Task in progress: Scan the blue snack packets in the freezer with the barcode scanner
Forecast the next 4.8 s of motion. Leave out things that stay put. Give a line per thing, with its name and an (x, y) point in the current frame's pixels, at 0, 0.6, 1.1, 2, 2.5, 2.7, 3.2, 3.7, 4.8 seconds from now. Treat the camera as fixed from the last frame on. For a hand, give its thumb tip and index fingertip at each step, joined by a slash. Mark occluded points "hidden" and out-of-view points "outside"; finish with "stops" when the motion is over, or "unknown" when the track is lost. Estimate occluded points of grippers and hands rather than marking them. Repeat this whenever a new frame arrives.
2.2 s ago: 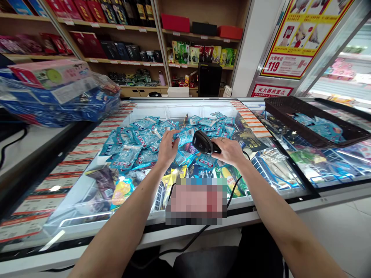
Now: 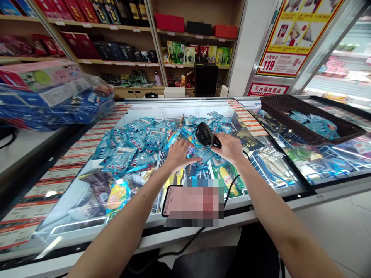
black barcode scanner: (206, 135) (205, 136) (205, 137) (201, 142) (199, 144) (199, 144) (203, 140) (205, 136) (213, 130)
blue snack packet: (196, 153) (191, 151) (190, 152) (178, 137) (178, 137) (178, 137) (173, 135) (167, 137) hidden
left hand: (199, 158)/(193, 148) (191, 157)/(194, 142) (188, 159)/(192, 143) (176, 140)/(171, 137) (176, 140)/(171, 138) (176, 140)/(171, 138) (174, 139)/(164, 126) (176, 143)/(178, 140) (200, 158)/(206, 148)
right hand: (212, 145)/(213, 136) (211, 145)/(213, 137) (211, 146)/(212, 137) (208, 151)/(208, 141) (208, 153)/(206, 143) (208, 153)/(206, 144) (209, 149)/(210, 139) (212, 146)/(212, 137) (217, 140)/(220, 132)

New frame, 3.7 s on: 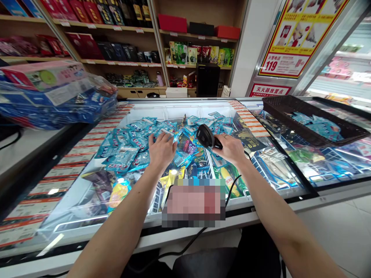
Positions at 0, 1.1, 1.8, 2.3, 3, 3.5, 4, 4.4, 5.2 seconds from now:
black barcode scanner: (207, 137) (215, 130) (214, 131) (213, 132) (204, 142) stops
blue snack packet: hidden (200, 155) (193, 157) (193, 159) (183, 136) stops
left hand: (178, 143)/(180, 139) (203, 159)/(208, 148) (196, 151)/(196, 148) (199, 160)/(196, 147) (182, 138)/(178, 134) (182, 139)/(177, 132) unknown
right hand: (214, 146)/(214, 137) (219, 141)/(222, 132) (218, 141)/(221, 133) (217, 142)/(220, 134) (210, 151)/(211, 142) stops

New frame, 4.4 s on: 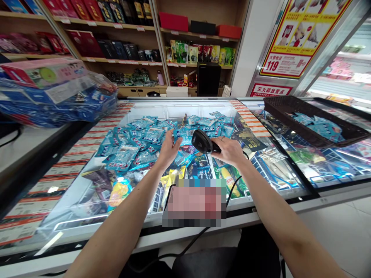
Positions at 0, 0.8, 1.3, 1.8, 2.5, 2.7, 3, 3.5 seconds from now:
black barcode scanner: (203, 142) (204, 142) (203, 143) (203, 143) (212, 133) (217, 128) stops
blue snack packet: (184, 136) (184, 136) (182, 136) (182, 136) (174, 138) hidden hidden hidden
blue snack packet: hidden hidden hidden hidden hidden hidden (207, 150) (194, 150)
left hand: (184, 138)/(178, 131) (181, 139)/(177, 132) (179, 138)/(175, 133) (180, 138)/(175, 133) (184, 144)/(187, 138) (181, 142)/(182, 141) (207, 163)/(216, 155) (203, 161)/(201, 153)
right hand: (211, 152)/(211, 142) (211, 152)/(211, 142) (211, 152)/(211, 142) (211, 153)/(211, 142) (219, 143)/(220, 133) (221, 140)/(225, 130) stops

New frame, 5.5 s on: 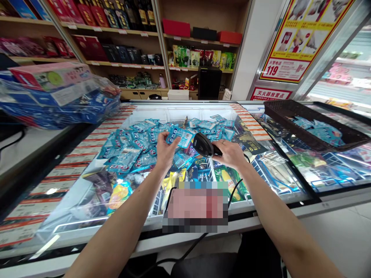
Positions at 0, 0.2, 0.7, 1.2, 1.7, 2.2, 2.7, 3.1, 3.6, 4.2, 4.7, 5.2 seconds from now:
black barcode scanner: (205, 145) (204, 145) (203, 146) (209, 141) (219, 132) (218, 133) (218, 133) (219, 133) (216, 136) (216, 136) (220, 135) (220, 135)
blue snack packet: hidden hidden hidden hidden hidden hidden hidden hidden hidden (199, 132) (203, 143) (203, 144)
right hand: (213, 155)/(212, 145) (212, 156)/(212, 146) (212, 157)/(211, 146) (216, 150)/(217, 141) (222, 143)/(226, 134) (222, 143)/(225, 136) (221, 144)/(224, 135) (221, 143)/(225, 135) (221, 145)/(222, 137) (221, 145)/(223, 138) (224, 145)/(226, 137) (224, 145)/(227, 137)

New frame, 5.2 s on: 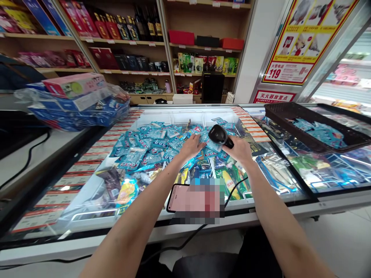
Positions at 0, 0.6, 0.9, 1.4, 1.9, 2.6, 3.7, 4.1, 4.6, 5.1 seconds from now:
black barcode scanner: (219, 136) (221, 139) (221, 139) (218, 139) (211, 148) (209, 149) (216, 143) stops
blue snack packet: (203, 145) (209, 151) (207, 150) (197, 146) (190, 141) (190, 142) (174, 141) hidden hidden hidden
left hand: (206, 143)/(202, 135) (213, 148)/(211, 139) (210, 150)/(210, 143) (198, 145)/(195, 140) (186, 142)/(186, 136) (188, 143)/(189, 137) (179, 147)/(187, 140) (200, 148)/(202, 137) (198, 146)/(203, 140) (188, 142)/(195, 138)
right hand: (223, 146)/(226, 139) (226, 149)/(229, 140) (226, 149)/(229, 140) (225, 150)/(226, 140) (218, 157)/(217, 147) (216, 159)/(215, 149) (221, 153)/(222, 144) stops

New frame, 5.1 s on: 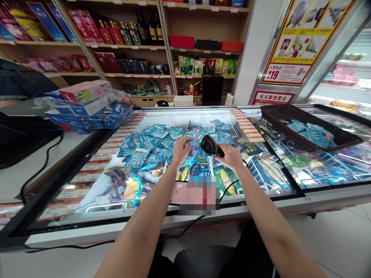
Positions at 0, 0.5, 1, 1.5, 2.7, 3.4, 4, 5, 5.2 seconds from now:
black barcode scanner: (211, 146) (206, 150) (204, 155) (203, 154) (212, 153) stops
blue snack packet: (194, 143) (190, 142) (188, 142) (188, 144) (174, 145) hidden hidden hidden hidden
blue snack packet: hidden hidden hidden hidden hidden (197, 150) (195, 152) (184, 143) (189, 142)
left hand: (187, 143)/(193, 139) (188, 148)/(184, 136) (183, 146)/(186, 137) (183, 146)/(187, 138) (181, 154)/(186, 151) (199, 151)/(197, 143) (196, 148)/(199, 149) (181, 142)/(185, 140) (193, 140)/(192, 140)
right hand: (216, 155)/(216, 146) (211, 159)/(212, 149) (210, 163)/(210, 153) (208, 162)/(210, 153) (218, 162)/(219, 152) stops

